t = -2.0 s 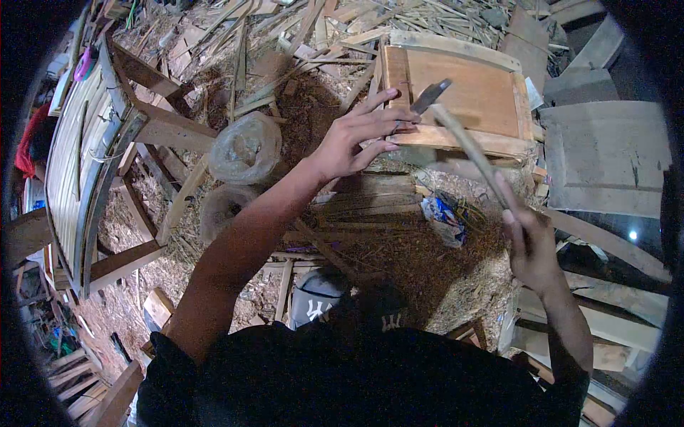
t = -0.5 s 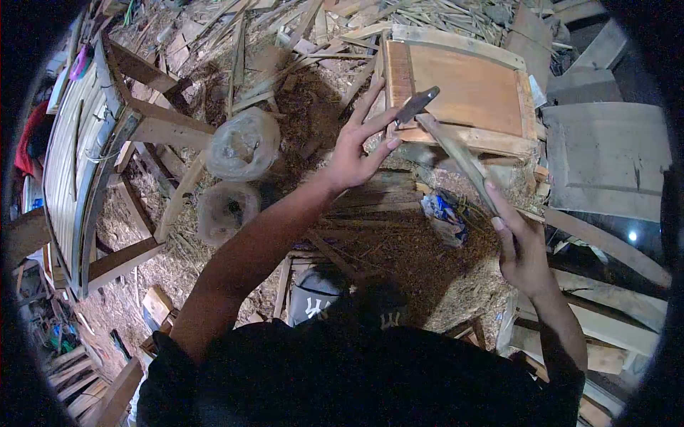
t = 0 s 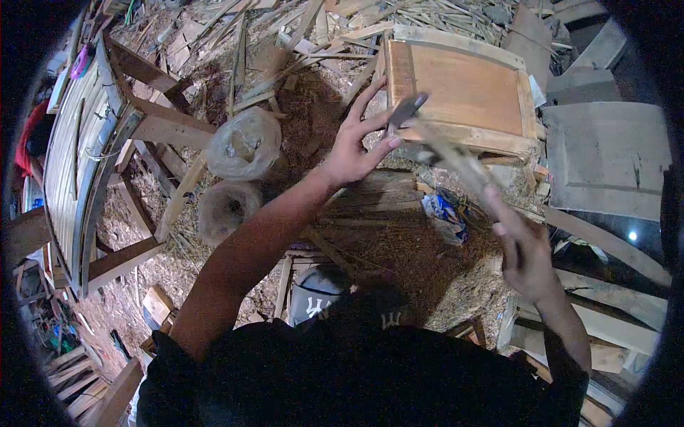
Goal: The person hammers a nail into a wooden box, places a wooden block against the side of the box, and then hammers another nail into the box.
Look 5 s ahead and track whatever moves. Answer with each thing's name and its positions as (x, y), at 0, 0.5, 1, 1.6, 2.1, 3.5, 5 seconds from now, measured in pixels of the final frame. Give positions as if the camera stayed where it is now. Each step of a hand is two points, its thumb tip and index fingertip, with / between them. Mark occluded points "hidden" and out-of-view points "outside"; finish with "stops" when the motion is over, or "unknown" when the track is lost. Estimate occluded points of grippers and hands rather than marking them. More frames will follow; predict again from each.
hammer with wooden handle: (445, 149) (526, 98) (494, 126) (487, 112) (579, 120) (490, 117) (481, 130)
left hand: (396, 139)/(405, 111) (395, 139)/(404, 111) (395, 139)/(404, 110) (394, 138)/(403, 111) (393, 139)/(400, 112) (397, 147)/(399, 110) (393, 130)/(385, 84)
right hand: (503, 223)/(489, 189) (532, 214)/(535, 169) (525, 220)/(523, 195) (521, 221)/(518, 173) (540, 214)/(554, 171) (520, 220)/(516, 181) (503, 206)/(501, 169)

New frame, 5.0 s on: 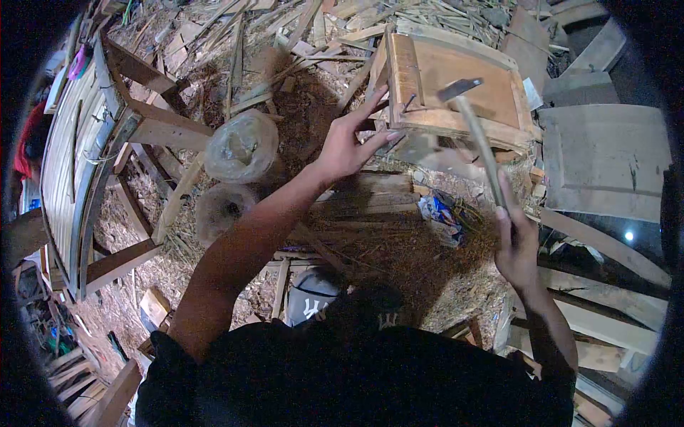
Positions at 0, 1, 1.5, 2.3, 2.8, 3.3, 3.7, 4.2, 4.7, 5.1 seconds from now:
hammer with wooden handle: (478, 135) (470, 150) (469, 151) (468, 151) (468, 150) (468, 150) (468, 151) (468, 152) (468, 153) (467, 142)
left hand: (390, 134)/(383, 87) (405, 151)/(406, 127) (386, 146)/(393, 125) (384, 146)/(391, 124) (382, 146)/(388, 125) (382, 144)/(389, 123) (386, 143)/(376, 96) (391, 145)/(398, 96) (390, 147)/(399, 107) (386, 149)/(395, 110)
right hand: (499, 209)/(497, 173) (494, 214)/(493, 181) (492, 214)/(492, 181) (490, 214)/(488, 184) (491, 214)/(489, 184) (490, 213)/(489, 180) (490, 214)/(488, 181) (488, 214)/(487, 184) (490, 214)/(487, 184) (503, 215)/(500, 174)

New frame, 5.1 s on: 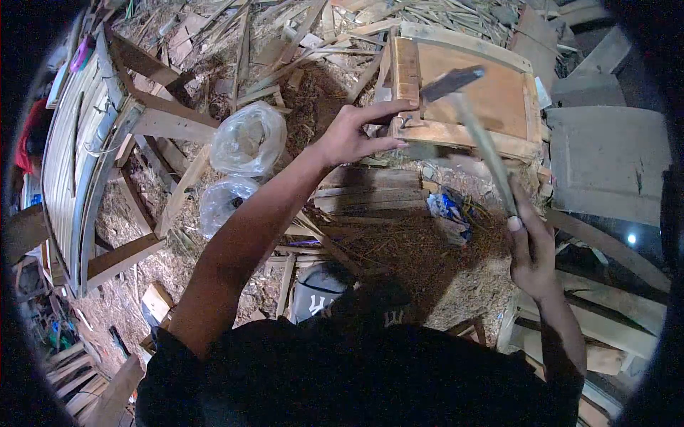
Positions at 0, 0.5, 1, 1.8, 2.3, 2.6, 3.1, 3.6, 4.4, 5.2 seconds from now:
hammer with wooden handle: (482, 139) (463, 148) (484, 126) (491, 124) (567, 122) (494, 132) (566, 122) (519, 135) (546, 128) (567, 135)
right hand: (516, 214)/(514, 173) (513, 222)/(502, 183) (531, 210)/(522, 170) (538, 214)/(530, 169) (543, 222)/(549, 181) (532, 216)/(532, 173) (549, 227)/(557, 182) (545, 226)/(557, 188) (549, 231)/(570, 188) (551, 224)/(566, 181)

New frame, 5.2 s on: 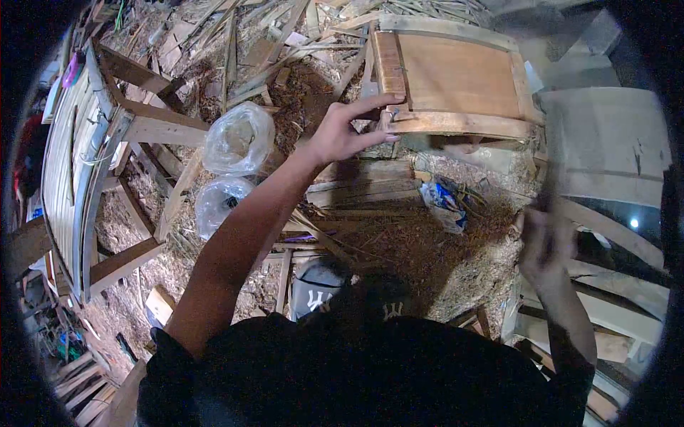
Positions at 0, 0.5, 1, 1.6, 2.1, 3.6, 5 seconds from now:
hammer with wooden handle: (556, 112) (446, 146) (471, 124) (555, 110) (451, 141) (459, 144) (521, 96)
right hand: (545, 206)/(558, 161) (505, 215)/(494, 174) (519, 212)/(513, 168) (544, 211)/(563, 165) (504, 218)/(498, 174) (490, 221)/(486, 213) (522, 206)/(513, 210)

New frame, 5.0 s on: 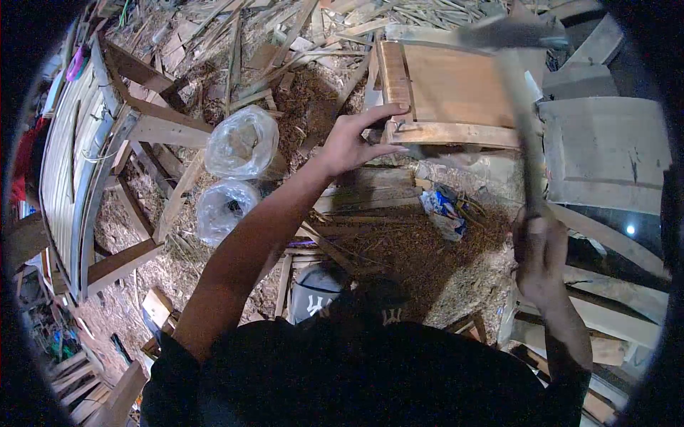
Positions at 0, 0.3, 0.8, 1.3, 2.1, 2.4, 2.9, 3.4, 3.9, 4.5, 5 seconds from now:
hammer with wooden handle: (524, 109) (468, 144) (553, 110) (603, 152) (581, 165) (593, 126) (560, 154) (446, 164) (500, 115) (532, 131) (442, 165)
left hand: (400, 147)/(403, 105) (397, 147)/(400, 104) (398, 147)/(398, 104) (397, 145)/(400, 103) (394, 144)/(400, 103) (395, 146)/(401, 103) (395, 145)/(401, 103) (392, 147)/(399, 105) (391, 147)/(398, 107) (388, 146)/(396, 105) (386, 145)/(393, 105)
right hand: (523, 214)/(514, 218) (500, 217)/(500, 218) (529, 216)/(520, 220) (519, 211)/(511, 215) (515, 216)/(517, 209) (554, 210)/(533, 224) (513, 226)/(502, 214) (485, 222)/(486, 219) (517, 212)/(512, 206) (513, 216)/(500, 216) (486, 224)/(485, 212)

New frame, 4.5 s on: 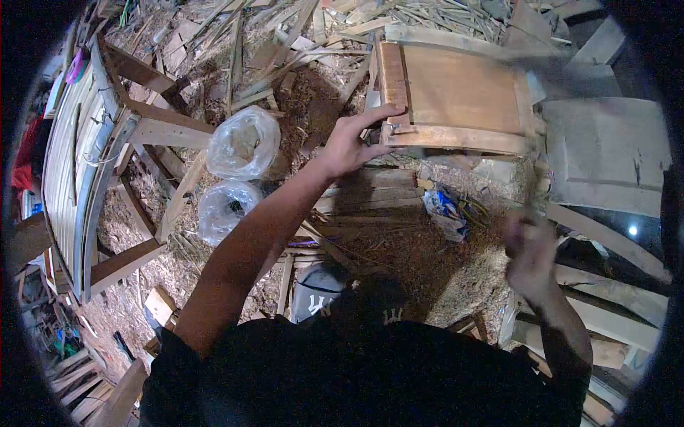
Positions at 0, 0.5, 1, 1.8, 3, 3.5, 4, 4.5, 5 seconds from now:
hammer with wooden handle: (534, 133) (443, 167) (491, 125) (526, 111) (565, 113) (569, 110) (476, 147) (480, 144) (481, 142)
right hand: (514, 219)/(502, 219) (487, 227)/(486, 214) (511, 220)/(507, 221) (529, 221)/(521, 218) (534, 209)/(523, 213) (549, 210)/(525, 217) (499, 212)/(497, 222) (501, 205)/(498, 216) (502, 201)/(500, 220)

